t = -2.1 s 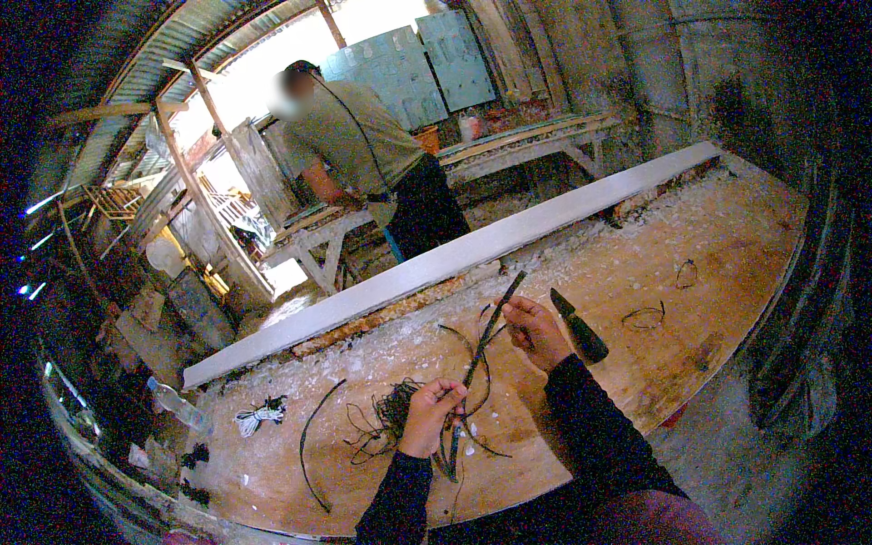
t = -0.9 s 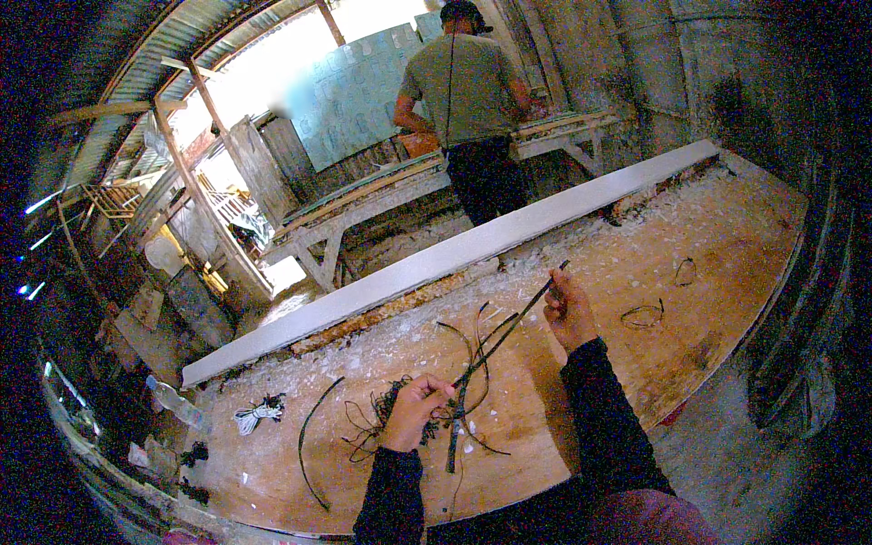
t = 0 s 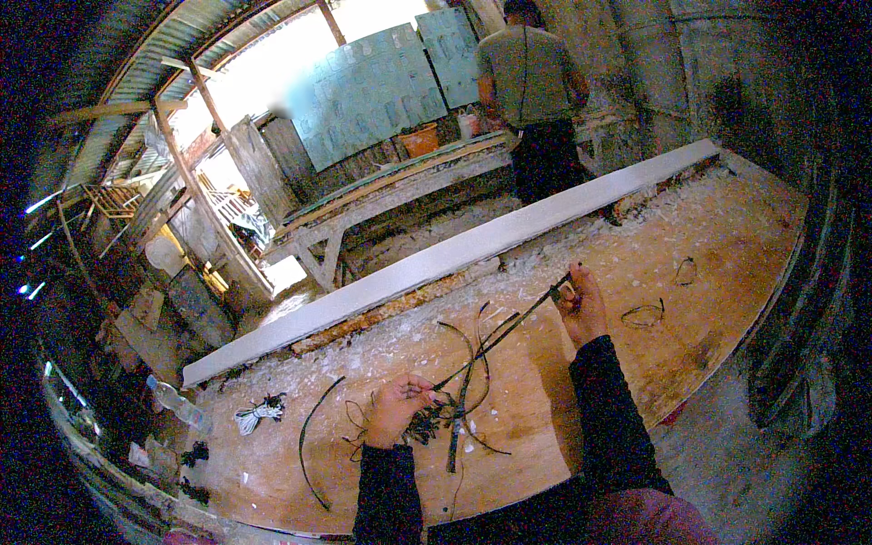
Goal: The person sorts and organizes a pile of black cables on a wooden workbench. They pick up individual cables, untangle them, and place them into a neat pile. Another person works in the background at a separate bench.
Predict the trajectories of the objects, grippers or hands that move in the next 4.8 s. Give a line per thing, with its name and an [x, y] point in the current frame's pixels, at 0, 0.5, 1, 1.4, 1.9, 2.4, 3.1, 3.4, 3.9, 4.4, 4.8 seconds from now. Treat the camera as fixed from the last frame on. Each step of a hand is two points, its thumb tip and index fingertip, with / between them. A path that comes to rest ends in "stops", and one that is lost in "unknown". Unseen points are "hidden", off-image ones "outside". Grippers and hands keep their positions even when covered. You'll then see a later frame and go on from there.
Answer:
black cable sheath: [501, 337] [503, 335] [466, 337] [404, 321] [408, 316] [412, 349] [444, 343] [446, 343] [446, 343] [448, 338] [452, 345]
left hand: [433, 395]/[430, 389] [430, 396]/[429, 387] [423, 385]/[422, 381] [432, 376]/[432, 380] [430, 376]/[429, 377] [435, 376]/[432, 382] [451, 386]/[447, 384] stops
right hand: [581, 268]/[579, 271] [588, 266]/[585, 270] [580, 268]/[582, 269] [471, 340]/[480, 339] [454, 371]/[458, 367] [459, 359]/[458, 360] [458, 378]/[458, 378] [459, 380]/[459, 379] [458, 385]/[460, 381] [457, 381]/[458, 377] [460, 377]/[462, 375]

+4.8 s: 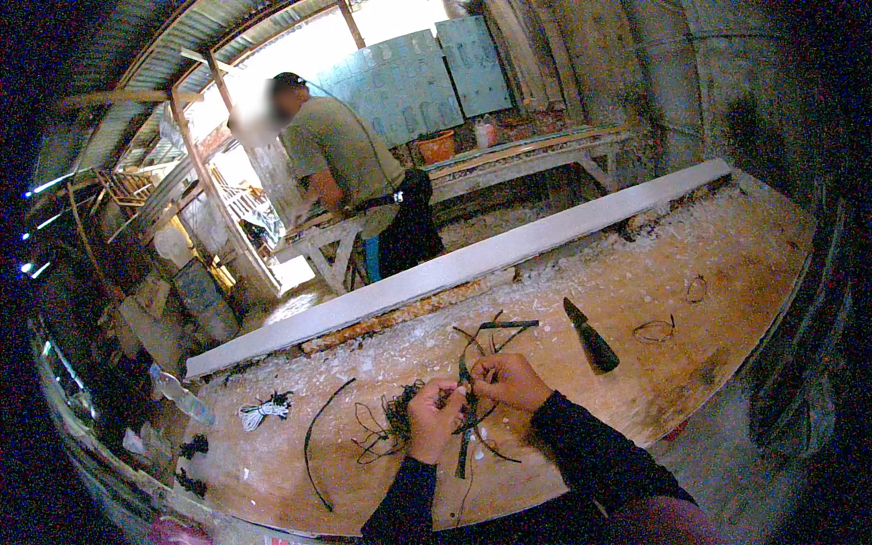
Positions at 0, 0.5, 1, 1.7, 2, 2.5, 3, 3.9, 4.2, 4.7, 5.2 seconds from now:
black cable sheath: [465, 352] [463, 358] [449, 354] [429, 350] stops
thin black cable strand: hidden [422, 367] [239, 411] [386, 415] [417, 381] [436, 357] [456, 346] [466, 343] [472, 342] [479, 332] [517, 319]
left hand: [462, 390]/[461, 388] [372, 387]/[379, 375] [139, 452]/[123, 409] [371, 431]/[356, 416] [372, 362]/[364, 345] [348, 376]/[348, 377] [386, 387]/[382, 383] [397, 387]/[399, 389] [400, 388]/[399, 388] [381, 387]/[379, 388] [330, 389]/[316, 384]
right hand: [474, 384]/[475, 381] [491, 373]/[496, 367] [511, 364]/[523, 358] [475, 366]/[460, 349] [489, 386]/[460, 420] [514, 321]/[520, 340] [542, 306]/[528, 310] [549, 304]/[536, 298] [559, 297]/[546, 292] [574, 291]/[563, 285] [583, 289]/[574, 280]

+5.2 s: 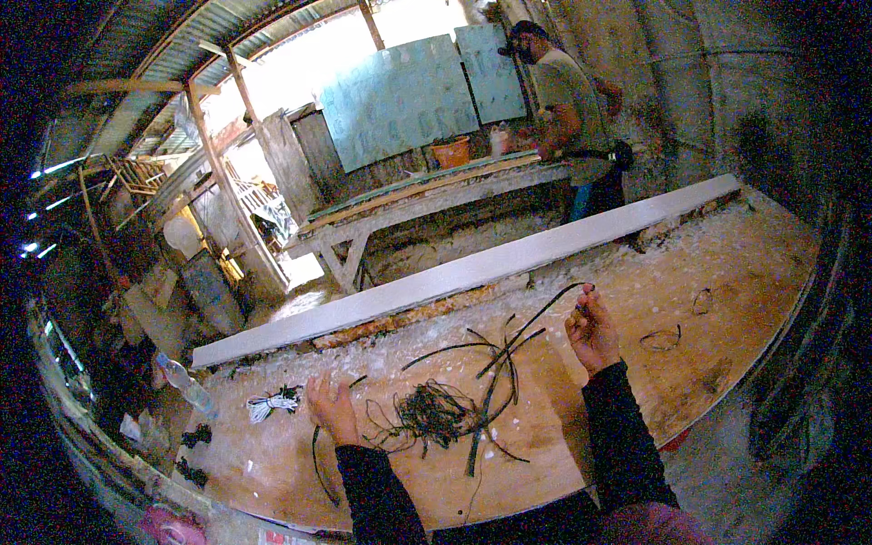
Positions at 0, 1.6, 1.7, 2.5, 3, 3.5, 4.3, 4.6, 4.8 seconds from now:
thin black cable strand: [531, 323] [491, 343] [491, 343] [471, 327] [475, 354] [488, 335] [492, 348] [505, 375] [504, 382]
left hand: [341, 385]/[328, 379] [425, 382]/[426, 378] [424, 383]/[424, 380] [431, 383]/[429, 376] [466, 390]/[469, 388] [472, 394]/[472, 387] [471, 394]/[475, 385] [468, 392]/[470, 393] [473, 393]/[467, 382]
right hand: [595, 296]/[587, 287] [573, 313]/[562, 309] [577, 311]/[566, 306] [561, 314]/[550, 309] [478, 386]/[477, 388] [478, 386]/[477, 383] [478, 381]/[476, 384] [479, 386]/[477, 385] [480, 388]/[478, 389]

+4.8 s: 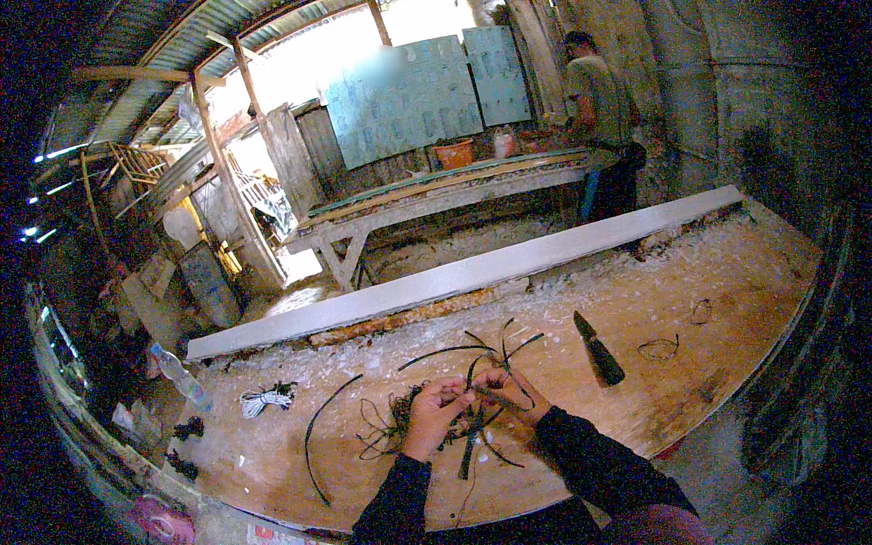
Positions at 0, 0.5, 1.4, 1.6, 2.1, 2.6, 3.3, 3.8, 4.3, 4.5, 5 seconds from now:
thin black cable strand: [501, 386] [478, 377] [423, 362] [418, 361] [411, 369] [408, 369] [445, 367] [456, 347] [460, 350] [462, 353] [469, 374]
left hand: [470, 395]/[464, 385] [474, 398]/[469, 393] [452, 387]/[454, 390] [448, 386]/[449, 388] [448, 387]/[449, 387] [447, 386]/[449, 388] [454, 391]/[448, 390] [459, 393]/[456, 392] [460, 392]/[457, 391] [459, 393]/[454, 390] [457, 400]/[450, 385]
right hand: [477, 391]/[474, 391] [474, 397]/[476, 399] [472, 402]/[463, 398] [471, 406]/[461, 398] [474, 386]/[470, 388] [473, 387]/[466, 386] [473, 388]/[474, 395] [474, 393]/[474, 389] [476, 389]/[472, 383] [474, 393]/[470, 387] [482, 412]/[471, 404]

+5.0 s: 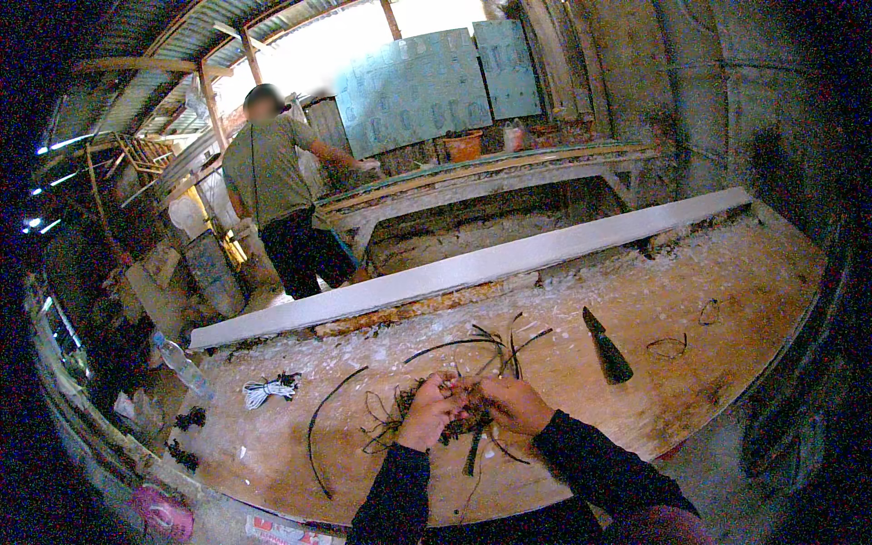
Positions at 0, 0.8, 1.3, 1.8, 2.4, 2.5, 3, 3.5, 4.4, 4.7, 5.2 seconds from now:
thin black cable strand: [477, 368] [481, 381] [478, 381] [477, 380] [477, 381] [477, 380] [477, 382] stops
left hand: [464, 394]/[457, 379] [468, 387]/[455, 369] [473, 391]/[452, 365] [468, 389]/[444, 362] [474, 389]/[448, 363] [472, 389]/[447, 362] [471, 392]/[450, 366] [466, 387]/[449, 373] [472, 389]/[472, 381] stops
right hand: [489, 408]/[478, 398] [483, 388]/[481, 382] [484, 376]/[485, 377] [480, 383]/[479, 379] [483, 380]/[482, 379] [482, 379]/[481, 378] [481, 385]/[481, 378] stops

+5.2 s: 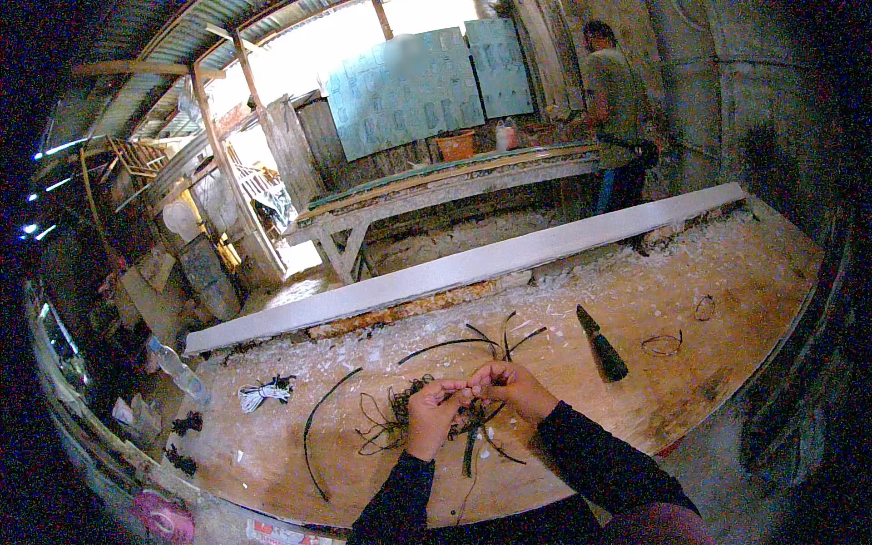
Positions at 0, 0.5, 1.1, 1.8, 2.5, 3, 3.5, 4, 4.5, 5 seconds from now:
thin black cable strand: [467, 387] [460, 390] [465, 371] [473, 371] [459, 369] [486, 386] [464, 368] [444, 390] [457, 383] [489, 381]
left hand: [465, 392]/[465, 386] [451, 385]/[451, 383] [458, 385]/[449, 372] [458, 385]/[459, 370] [434, 378]/[425, 368] [487, 411]/[478, 375] [434, 375]/[424, 372] [414, 372]/[409, 373] [440, 375]/[433, 374] [480, 397]/[474, 393]
right hand: [476, 392]/[473, 385] [471, 391]/[473, 382] [480, 376]/[481, 368] [477, 380]/[476, 365] [503, 367]/[495, 359] [488, 366]/[490, 350] [503, 363]/[496, 354] [479, 420]/[472, 417] [492, 412]/[491, 401] [504, 367]/[510, 366]

